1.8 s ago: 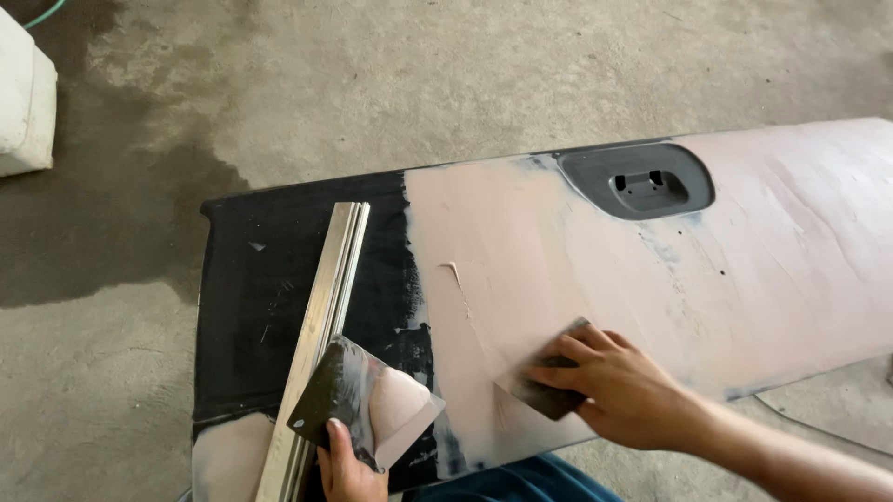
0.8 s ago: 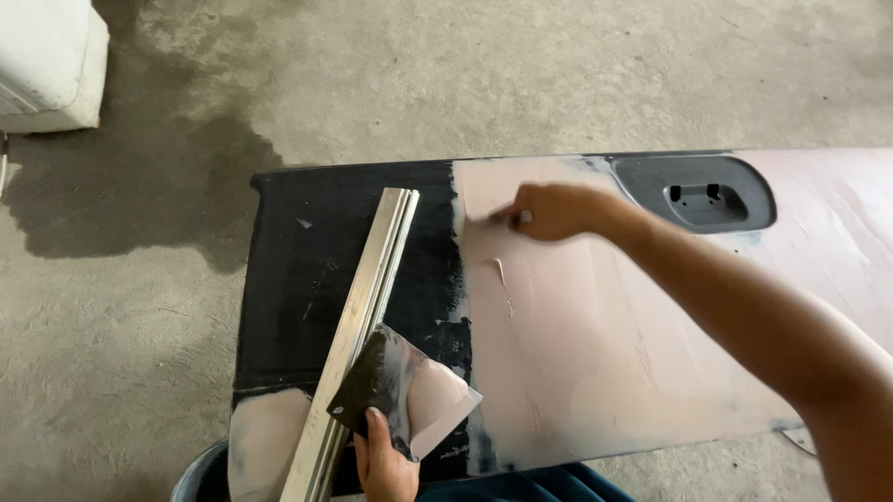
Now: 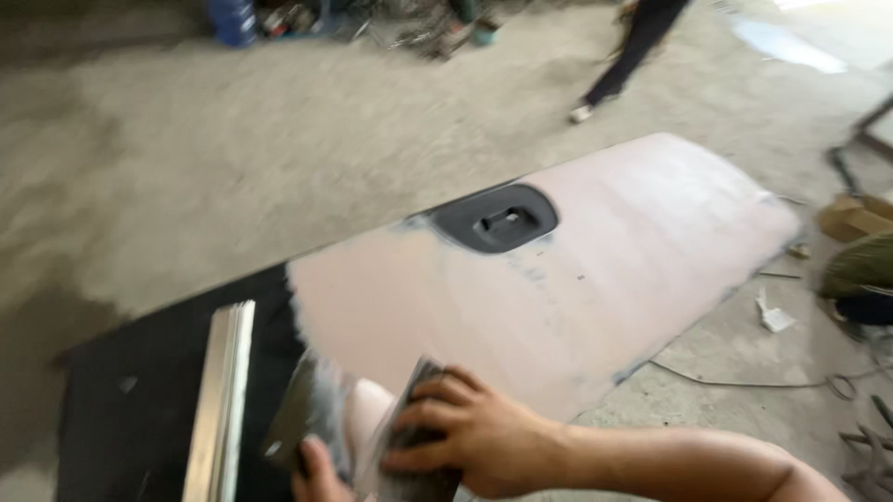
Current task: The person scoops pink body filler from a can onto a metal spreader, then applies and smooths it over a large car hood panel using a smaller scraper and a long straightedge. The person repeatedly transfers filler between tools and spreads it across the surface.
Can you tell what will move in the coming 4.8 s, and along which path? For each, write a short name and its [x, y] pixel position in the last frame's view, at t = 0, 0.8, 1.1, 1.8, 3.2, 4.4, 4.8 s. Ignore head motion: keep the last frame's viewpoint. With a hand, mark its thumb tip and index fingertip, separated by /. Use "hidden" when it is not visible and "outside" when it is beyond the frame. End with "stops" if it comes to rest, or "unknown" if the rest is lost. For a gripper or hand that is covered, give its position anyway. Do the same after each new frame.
large metal filler spreader: [332, 423] [305, 484] [288, 463] [295, 475] [299, 444] [305, 486] [292, 491]
small dark metal scraper: [416, 435] [394, 202] [440, 259] [436, 198] [451, 278] [431, 203] [443, 213]
left hand: [349, 440]/[330, 420] [260, 501]/[275, 483] [299, 487]/[253, 482] [287, 494]/[248, 498] [285, 478]/[280, 449] [263, 501]/[275, 487] [259, 498]/[271, 485]
right hand: [458, 461]/[394, 457] [409, 203]/[402, 199] [452, 262]/[427, 259] [446, 213]/[424, 210] [456, 289]/[429, 285] [448, 205]/[436, 204] [463, 217]/[440, 218]

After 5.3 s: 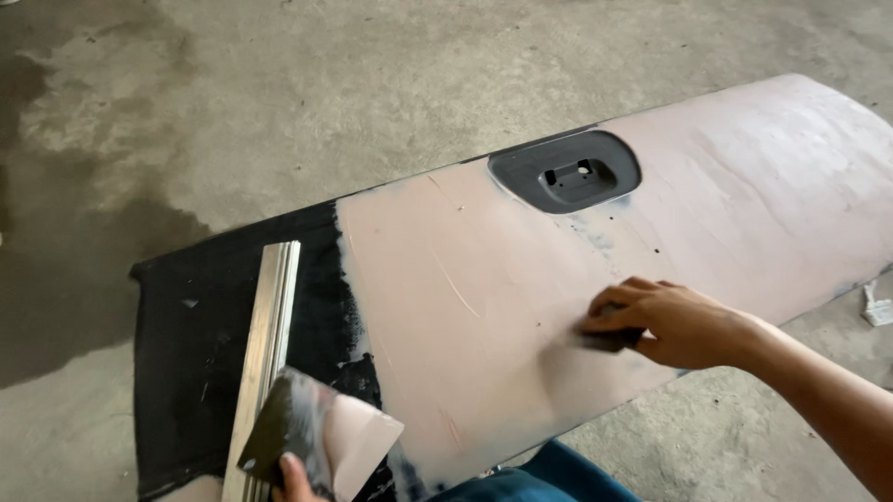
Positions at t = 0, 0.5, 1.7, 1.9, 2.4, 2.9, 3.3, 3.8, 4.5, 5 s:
large metal filler spreader: [321, 436] [427, 348] [291, 388] [293, 386] [299, 378] [299, 376] [307, 412] [337, 382] [295, 453] [312, 376]
small dark metal scraper: [603, 332] [506, 386] [554, 234] [577, 309] [528, 255] [531, 406] [549, 366] [411, 429] [351, 195] [485, 409]
left hand: [277, 433]/[287, 422] [399, 363]/[420, 342] [251, 411]/[264, 377] [253, 410]/[269, 372] [261, 405]/[275, 367] [260, 401]/[272, 360] [274, 436]/[282, 399] [309, 413]/[345, 371] [244, 483]/[272, 447] [285, 405]/[286, 372]
right hand: [627, 341]/[569, 323] [545, 407]/[467, 394] [568, 247]/[536, 232] [600, 319]/[554, 296] [547, 270]/[523, 249] [559, 444]/[496, 392] [581, 388]/[517, 349] [452, 444]/[366, 441] [367, 199]/[366, 195] [518, 431]/[450, 403]

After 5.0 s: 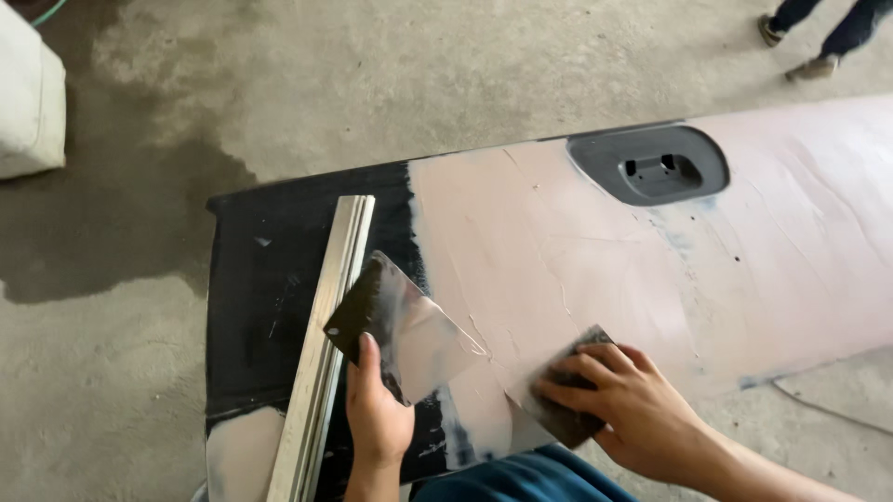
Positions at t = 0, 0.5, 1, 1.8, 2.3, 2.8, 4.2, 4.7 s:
large metal filler spreader: [402, 329] [465, 304] [381, 304] [382, 326] [392, 352] [471, 361] [661, 289] [744, 294]
small dark metal scraper: [569, 389] [590, 264] [549, 229] [628, 354] [553, 380] outside outside outside
left hand: [378, 351]/[376, 322] [452, 308]/[470, 309] [365, 326]/[359, 305] [350, 331]/[372, 303] [352, 374]/[381, 339] [433, 390]/[460, 357] [672, 288]/[675, 274] [774, 290]/[774, 286]
right hand: [602, 416]/[533, 377] [614, 301]/[545, 265] [565, 236]/[522, 230] [659, 381]/[587, 342] [566, 397]/[516, 358] [713, 475]/[708, 438] outside outside

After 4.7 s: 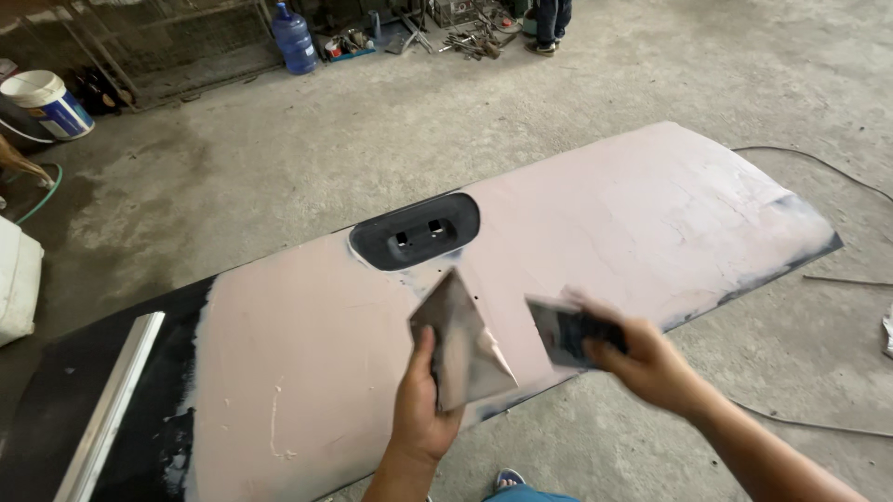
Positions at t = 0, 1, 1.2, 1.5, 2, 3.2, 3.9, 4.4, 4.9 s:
large metal filler spreader: [462, 342] [587, 309] [473, 240] stops
small dark metal scraper: [572, 332] [625, 310] [623, 325] hidden hidden hidden hidden hidden hidden
long aluminum straightedge: [109, 416] [109, 416] [109, 416] [109, 416] [143, 422] [371, 193] [367, 185] [416, 165] [424, 178]
left hand: [430, 335]/[459, 331] [575, 289]/[541, 268] [547, 295]/[511, 277] [119, 467]/[79, 450] outside [270, 200]/[265, 175] [224, 227]/[212, 211] [295, 232]/[304, 231] [297, 243]/[301, 241]
right hand: [590, 347]/[573, 301] [623, 309]/[645, 260] unknown

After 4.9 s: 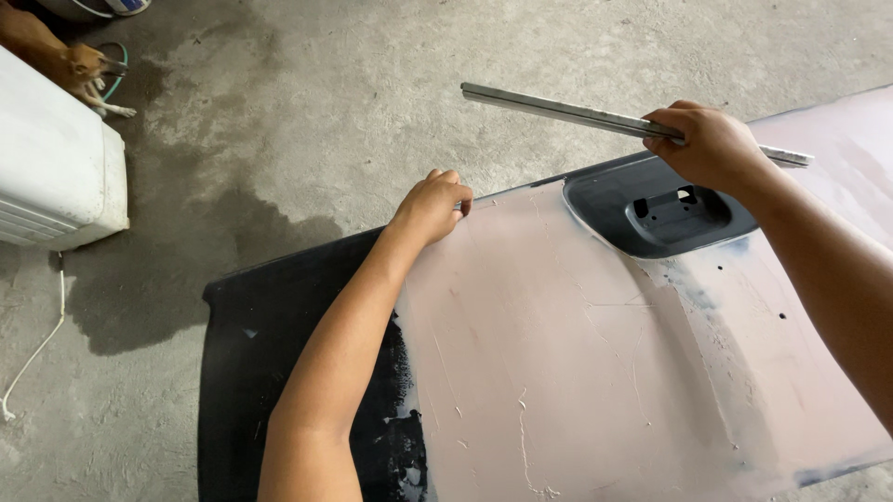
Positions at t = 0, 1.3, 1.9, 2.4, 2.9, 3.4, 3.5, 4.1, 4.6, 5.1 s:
long aluminum straightedge: [638, 127] [582, 139] [534, 173] [503, 162] [498, 169] [520, 234] [534, 260] [635, 499] [653, 492] [476, 207]
left hand: [456, 216]/[462, 215] outside [370, 186]/[350, 153] [381, 195]/[379, 186] [384, 207]/[380, 200] [395, 273]/[390, 262] [399, 299]/[396, 287] outside outside/[418, 487] [351, 231]/[350, 227]
right hand: [645, 140]/[647, 128] [605, 162]/[601, 145] [555, 180]/[544, 164] [529, 165]/[519, 153] [531, 173]/[519, 162] [559, 229]/[539, 220] [567, 255]/[545, 243] [657, 487]/[616, 447] [660, 453]/[623, 419] [497, 206]/[496, 184]

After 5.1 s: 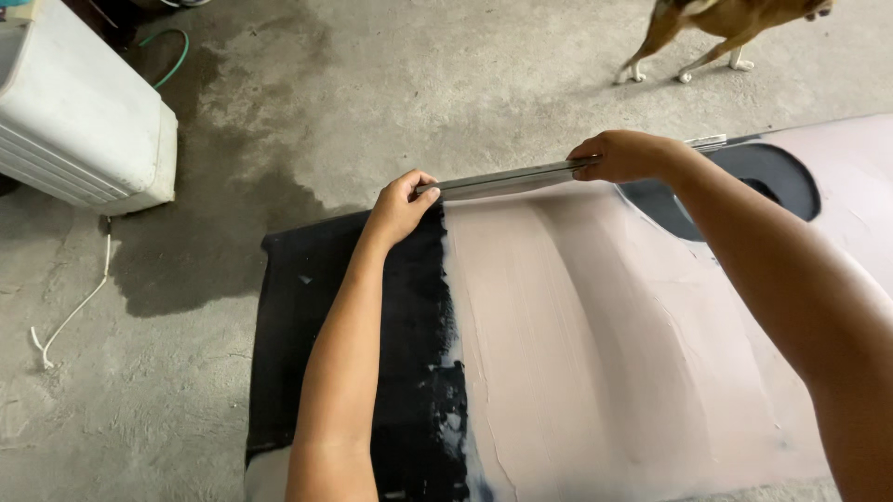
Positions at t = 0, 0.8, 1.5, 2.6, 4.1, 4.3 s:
long aluminum straightedge: [572, 169] [560, 176] [618, 437] [551, 158] outside outside
left hand: [440, 188]/[437, 186] [435, 203]/[429, 202] [445, 478]/[443, 456] [424, 186]/[420, 186] outside outside
right hand: [576, 177]/[573, 158] [574, 184]/[568, 168] [631, 447]/[602, 411] [545, 170]/[547, 152] outside outside

